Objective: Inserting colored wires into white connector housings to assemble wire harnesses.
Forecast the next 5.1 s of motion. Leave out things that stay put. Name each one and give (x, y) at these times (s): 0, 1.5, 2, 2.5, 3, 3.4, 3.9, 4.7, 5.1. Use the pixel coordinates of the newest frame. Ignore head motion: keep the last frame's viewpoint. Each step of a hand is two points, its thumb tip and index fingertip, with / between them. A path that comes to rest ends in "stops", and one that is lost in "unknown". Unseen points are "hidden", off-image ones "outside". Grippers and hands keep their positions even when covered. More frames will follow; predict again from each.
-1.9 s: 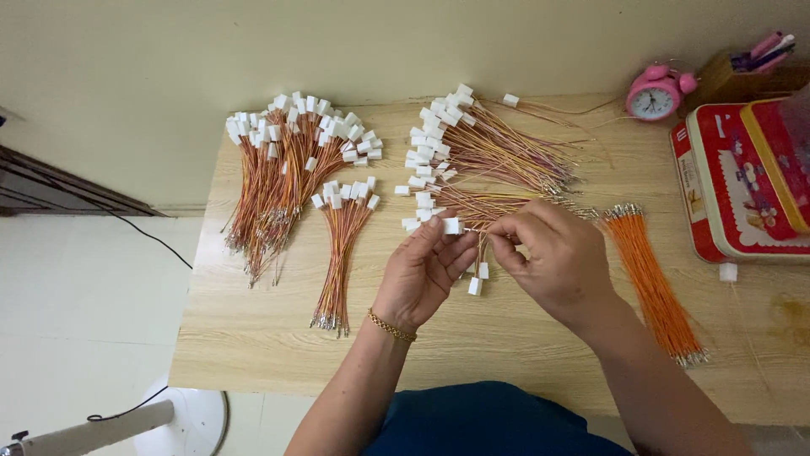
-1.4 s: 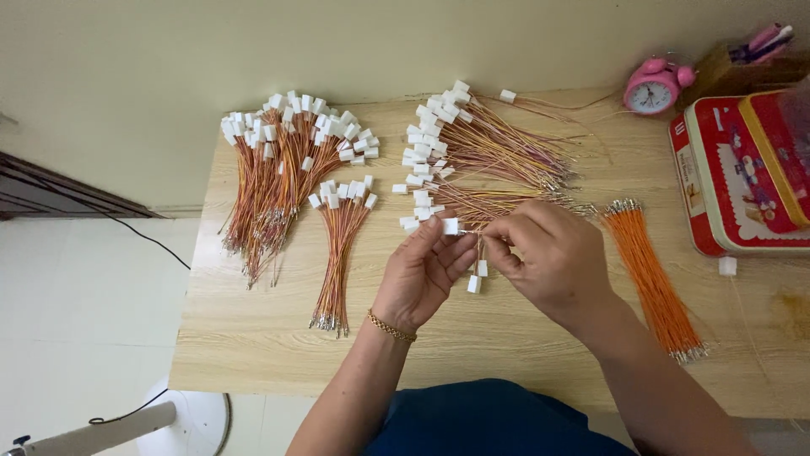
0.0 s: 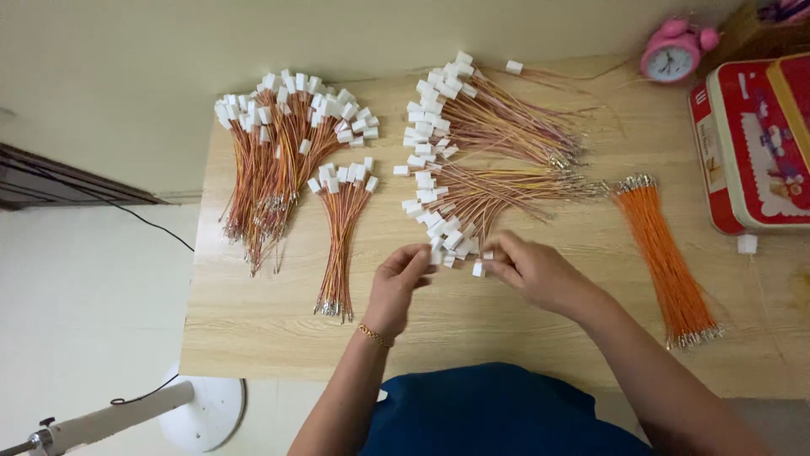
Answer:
white connector with colored wires: (435, 257) (412, 304) stops
white connector with colored wires: hidden hidden hidden (422, 167) (426, 176) (422, 190) (433, 197) (444, 203) (443, 203)
single orange wire: hidden hidden hidden (499, 182) (487, 198) (479, 198) (474, 201) (466, 218) (472, 216)
left hand: (426, 254)/(428, 247) (401, 190)/(397, 175) (404, 156)/(397, 146) (423, 177)/(420, 155) (422, 182)/(426, 171) (408, 192)/(416, 167) (419, 198)/(428, 176) (423, 198)/(436, 180) (425, 201)/(438, 181)
right hand: (490, 266)/(490, 252) (647, 198)/(649, 199) outside (507, 196)/(504, 186) (493, 206)/(493, 203) (492, 196)/(492, 203) (499, 196)/(495, 208) (483, 211)/(483, 221) (495, 207)/(493, 220)

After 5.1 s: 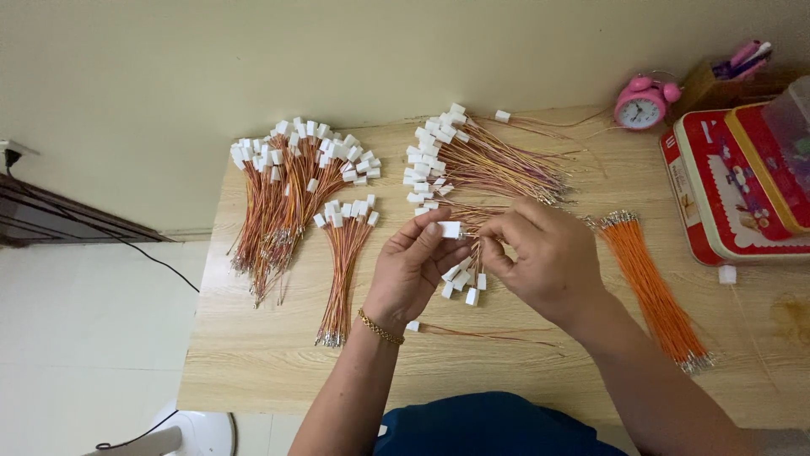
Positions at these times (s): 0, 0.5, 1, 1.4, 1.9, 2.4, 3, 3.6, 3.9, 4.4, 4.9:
white connector with colored wires: (449, 229) (456, 230) (467, 234) (459, 252) (430, 318) (415, 328) stops
white connector with colored wires: hidden hidden hidden hidden hidden hidden hidden hidden hidden (417, 259) (416, 226)
single orange wire: hidden hidden hidden hidden hidden hidden hidden (643, 215) (637, 226) (632, 235) (622, 231)
left hand: (432, 229)/(444, 213) (436, 229)/(446, 215) (447, 232)/(453, 221) (440, 254)/(443, 241) (413, 320)/(412, 313) (410, 249)/(411, 238) (422, 248)/(418, 235) (461, 264)/(454, 266) (465, 290)/(447, 265) (417, 263)/(412, 253) (422, 233)/(413, 220)
right hand: (495, 229)/(493, 240) (489, 234)/(490, 244) (482, 243)/(489, 245) (485, 263)/(480, 238) (559, 279)/(557, 282) (643, 255)/(649, 253) (755, 219)/(743, 218) (656, 224)/(663, 223) (650, 234)/(654, 230) (644, 244)/(649, 241) (632, 241)/(637, 237)

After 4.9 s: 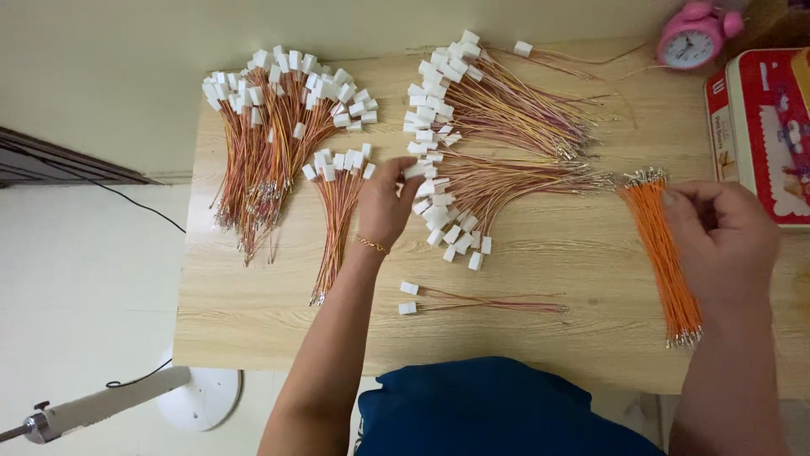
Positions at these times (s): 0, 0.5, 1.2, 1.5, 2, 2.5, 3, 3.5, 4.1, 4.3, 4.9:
white connector with colored wires: (414, 171) (431, 174) (424, 219) (429, 218) (447, 224) (451, 223) (451, 224) (456, 223) (458, 232) (458, 233) (439, 250)
single orange wire: (662, 186) (510, 194) (487, 193) (487, 198) (490, 200) (484, 207) (483, 210) (484, 211) (487, 215) (484, 215) hidden
left hand: (421, 179)/(411, 163) (423, 162)/(435, 152) (433, 196)/(440, 162) (436, 203)/(446, 168) (437, 201)/(455, 171) (440, 202)/(456, 173) (443, 203)/(458, 176) (445, 203)/(460, 174) (449, 205)/(465, 175) (448, 206)/(464, 177) (436, 219)/(449, 192)
right hand: (671, 199)/(679, 195) (522, 204)/(524, 205) (504, 194)/(501, 195) (504, 194)/(503, 200) (511, 192)/(511, 200) (499, 205)/(498, 215) (498, 208)/(495, 216) (498, 204)/(499, 213) (504, 212)/(507, 220) (495, 210)/(501, 218) (481, 226)/(492, 207)

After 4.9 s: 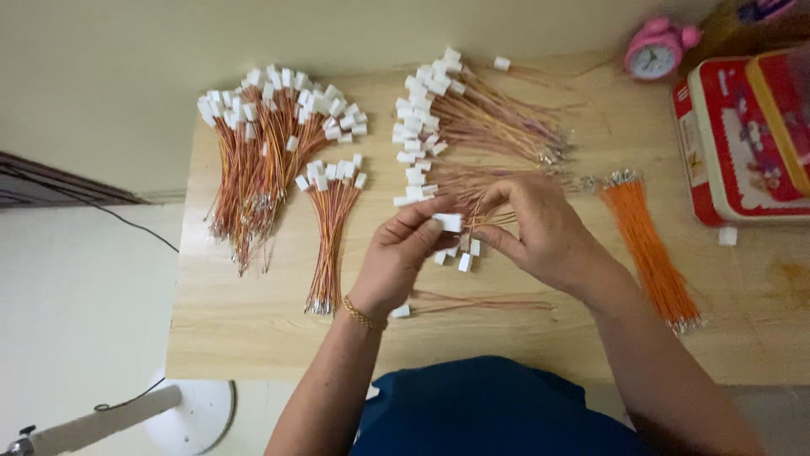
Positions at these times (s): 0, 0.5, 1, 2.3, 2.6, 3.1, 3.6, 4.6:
white connector with colored wires: (448, 223) (412, 292) stops
white connector with colored wires: hidden hidden hidden (419, 170) (422, 176) (447, 183) (446, 186) (456, 192)
single orange wire: hidden hidden hidden hidden (667, 134) (480, 188) (474, 192) (476, 197)
left hand: (434, 224)/(445, 201) (413, 289)/(416, 280) (437, 223)/(429, 212) (429, 174)/(418, 155) (426, 180)/(424, 157) (434, 187)/(443, 161) (431, 189)/(445, 166) (447, 196)/(455, 176)
right hand: (477, 226)/(486, 210) (509, 302)/(503, 292) (636, 213)/(640, 211) (647, 189)/(656, 198) (674, 149)/(673, 140) (492, 191)/(493, 187) (493, 189)/(493, 195) (493, 193)/(495, 201)

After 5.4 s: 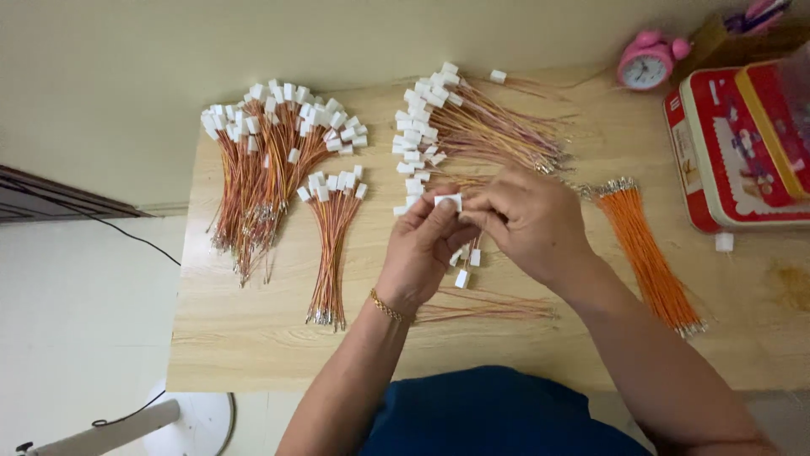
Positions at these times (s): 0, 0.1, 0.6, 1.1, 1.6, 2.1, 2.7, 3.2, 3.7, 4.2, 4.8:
white connector with colored wires: (448, 203) (447, 202) (422, 277) (417, 285) stops
white connector with colored wires: hidden hidden hidden hidden (429, 222) (428, 180) (416, 182) (455, 195) (449, 202) (452, 204) (460, 208)
single orange wire: hidden hidden hidden hidden hidden (733, 143) (683, 169) (507, 198) (491, 202) stops
left hand: (444, 206)/(450, 191) (443, 205)/(447, 188) (426, 289)/(424, 276) (431, 235)/(425, 221) (431, 233)/(428, 219) (437, 184)/(440, 167) (422, 191)/(418, 165) (447, 205)/(451, 176) (440, 208)/(441, 176) (444, 210)/(445, 181) (451, 214)/(454, 187)
right hand: (464, 212)/(472, 211) (461, 210)/(470, 202) (505, 290)/(497, 288) (602, 212)/(609, 214) (618, 217)/(624, 218) (740, 157)/(740, 150) (677, 180)/(677, 176) (520, 206)/(515, 202) (507, 199)/(506, 207) (512, 201)/(511, 210) (509, 204)/(510, 214)

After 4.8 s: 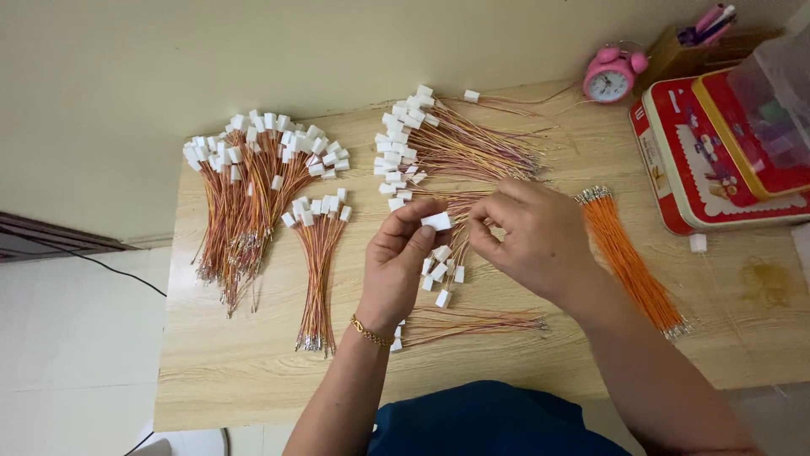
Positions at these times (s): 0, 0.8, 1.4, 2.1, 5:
white connector with colored wires: (437, 222) (449, 232) (416, 291) stops
left hand: (427, 229)/(430, 202) (441, 235)/(444, 215) (414, 308)/(415, 291) (405, 283)/(398, 259) (352, 318)/(352, 308)
right hand: (482, 216)/(483, 226) (461, 234)/(474, 243) (494, 304)/(492, 305) (507, 314)/(508, 316) (594, 403)/(587, 401)

